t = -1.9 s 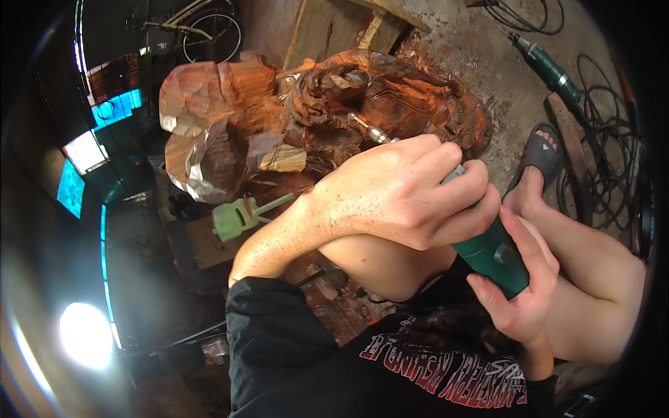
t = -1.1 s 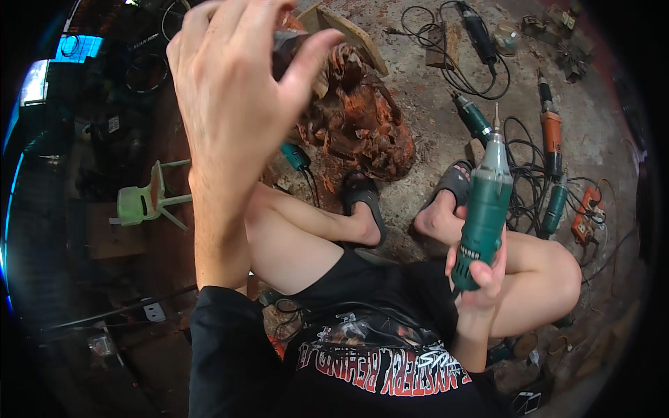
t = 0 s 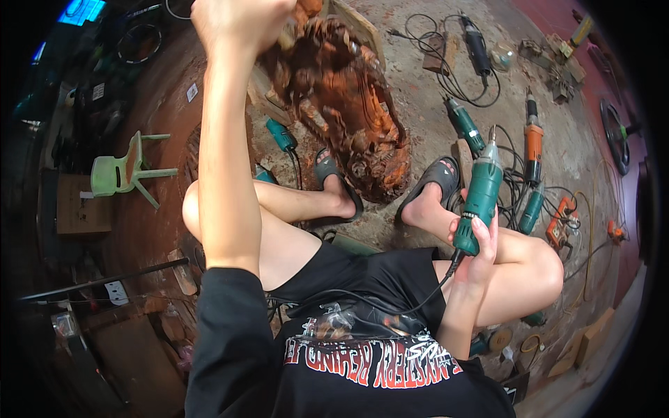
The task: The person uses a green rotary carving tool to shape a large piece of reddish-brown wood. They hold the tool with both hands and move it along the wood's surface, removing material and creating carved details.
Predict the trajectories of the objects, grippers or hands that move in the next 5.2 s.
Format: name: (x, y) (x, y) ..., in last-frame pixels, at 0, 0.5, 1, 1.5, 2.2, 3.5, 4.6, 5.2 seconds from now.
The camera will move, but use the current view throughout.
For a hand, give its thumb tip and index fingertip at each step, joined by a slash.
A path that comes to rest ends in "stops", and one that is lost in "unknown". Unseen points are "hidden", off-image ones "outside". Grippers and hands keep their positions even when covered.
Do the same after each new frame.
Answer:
green rotary carving tool: (481, 193) (450, 172) (443, 150) (421, 105) outside outside (412, 58) (367, 129)
large reddish-brown wood carving: (337, 94) (322, 73) (326, 72) (325, 72) (313, 58) (303, 49) (315, 73) (287, 28)
low wooden stool: (358, 31) (358, 31) (358, 31) (358, 31) (358, 31) (297, 63) (351, 19) (351, 19)
left hand: outside outside outside outside outside (264, 97)/(249, 83) outside (366, 104)/(378, 88)
right hand: (475, 220)/(482, 189) (448, 193)/(454, 170) (438, 198)/(438, 153) (402, 145)/(408, 100) (322, 6)/outside (314, 34)/outside (388, 85)/(401, 44) (377, 227)/(390, 121)

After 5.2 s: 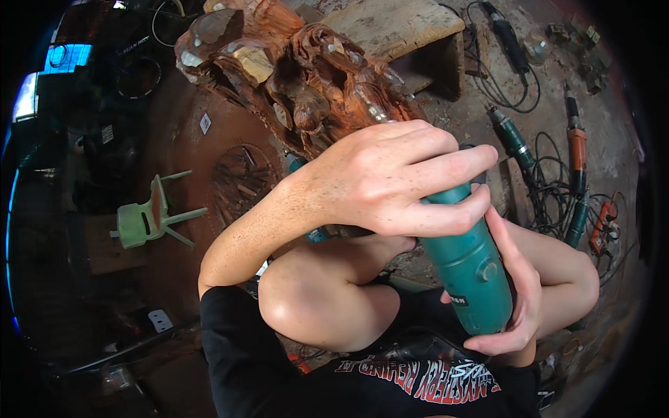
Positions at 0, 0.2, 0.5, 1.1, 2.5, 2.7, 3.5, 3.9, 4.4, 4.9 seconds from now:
green rotary carving tool: (452, 238) (417, 229) (422, 212) (415, 186) (418, 189) (422, 191) (425, 202) (430, 200) (436, 213) (434, 198)
left hand: (447, 197)/(470, 189) (419, 175)/(436, 174) (426, 159)/(441, 154) (418, 139)/(429, 122) (422, 144)/(433, 130) (427, 133)/(435, 130) (435, 128)/(442, 137) (433, 137)/(443, 135) (434, 139)/(445, 147) (431, 142)/(446, 136)
right hand: (455, 347)/(473, 214) (424, 339)/(446, 225) (417, 286)/(444, 194) (449, 273)/(450, 178) (443, 279)/(443, 181) (445, 276)/(446, 179) (446, 274)/(468, 193) (449, 273)/(473, 192) (449, 267)/(451, 193) (460, 263)/(454, 178)

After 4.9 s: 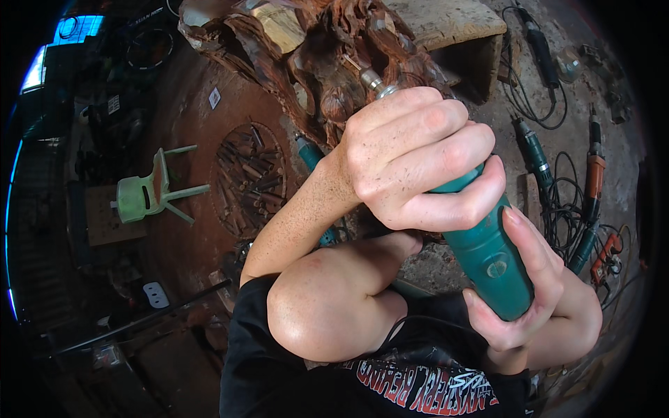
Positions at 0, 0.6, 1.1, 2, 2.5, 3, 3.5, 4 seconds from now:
left hand: (474, 163)/(498, 165) (477, 160)/(492, 159) (471, 141)/(488, 166) (471, 134)/(488, 160) (469, 134)/(484, 161) (473, 143)/(492, 171) (474, 160)/(493, 176) (471, 151)/(492, 171)
right hand: (478, 297)/(495, 212) (477, 295)/(496, 206) (475, 306)/(509, 215) (473, 302)/(514, 219) (476, 301)/(515, 215) (469, 308)/(513, 220) (468, 315)/(508, 222) (470, 310)/(511, 220)

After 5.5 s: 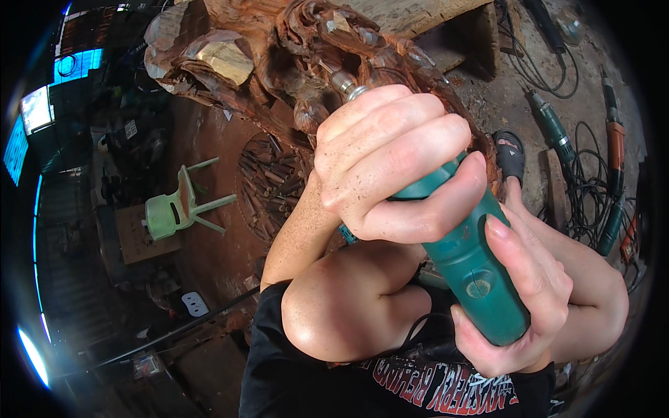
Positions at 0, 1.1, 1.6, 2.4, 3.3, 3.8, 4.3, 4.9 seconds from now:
green rotary carving tool: (452, 242) (458, 240) (462, 264) (468, 242) (474, 238) stops
left hand: (461, 151)/(475, 161) (465, 152)/(482, 159) (462, 172)/(476, 179) (469, 160)/(477, 163) (466, 163)/(477, 158) (468, 152)/(487, 160) stops
right hand: (488, 308)/(498, 265) (489, 311)/(492, 276) (494, 310)/(489, 285) (497, 313)/(506, 212) (494, 310)/(516, 213) (500, 310)/(523, 211) (484, 300)/(511, 205) (485, 313)/(519, 213)

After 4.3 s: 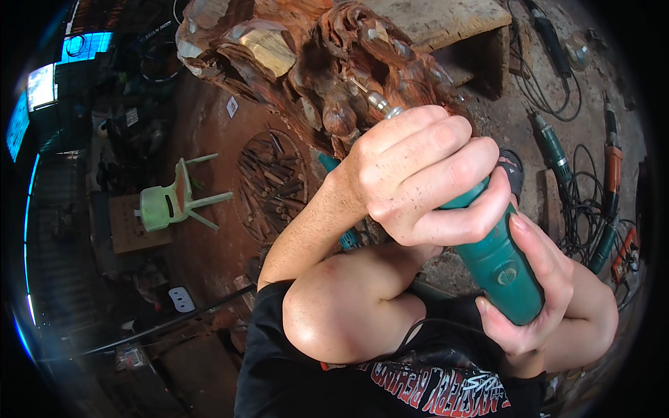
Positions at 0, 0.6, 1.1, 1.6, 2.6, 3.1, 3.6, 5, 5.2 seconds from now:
green rotary carving tool: (481, 245) (481, 244) (476, 239) (465, 232) (461, 238) (462, 227) (468, 226) (464, 231) (469, 216)
left hand: (478, 170)/(500, 175) (478, 171)/(499, 178) (481, 166)/(495, 171) (466, 178)/(487, 163) (466, 179)/(492, 175) (468, 176)/(494, 158) (468, 175)/(495, 159) (466, 180)/(494, 163) (464, 167)/(495, 150)
right hand: (483, 307)/(515, 218) (484, 319)/(521, 225) (483, 314)/(514, 221) (484, 316)/(505, 221) (448, 304)/(486, 234) (456, 291)/(489, 221) (463, 293)/(492, 220) (472, 302)/(492, 221) (477, 301)/(496, 207)

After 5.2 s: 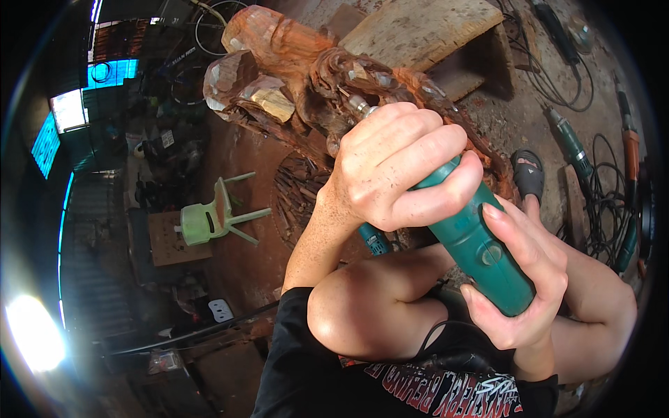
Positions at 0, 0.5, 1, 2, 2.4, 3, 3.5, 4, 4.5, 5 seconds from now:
green rotary carving tool: (458, 219) (468, 229) (469, 217) (474, 204) (461, 195) (454, 195) (453, 196) (455, 198) (460, 206) (460, 216)
left hand: (453, 176)/(472, 157) (462, 176)/(483, 169) (461, 168)/(478, 158) (461, 165)/(479, 149) (463, 165)/(472, 136) (449, 156)/(462, 137) (453, 159)/(459, 135) (460, 160)/(457, 128) (459, 165)/(467, 139) (461, 167)/(471, 149)
right hand: (476, 301)/(481, 210) (481, 285)/(482, 221) (485, 286)/(488, 200) (491, 273)/(492, 190) (488, 289)/(489, 185) (481, 283)/(484, 190) (481, 287)/(483, 187) (478, 282)/(483, 186) (479, 279)/(486, 193) (478, 285)/(483, 202)

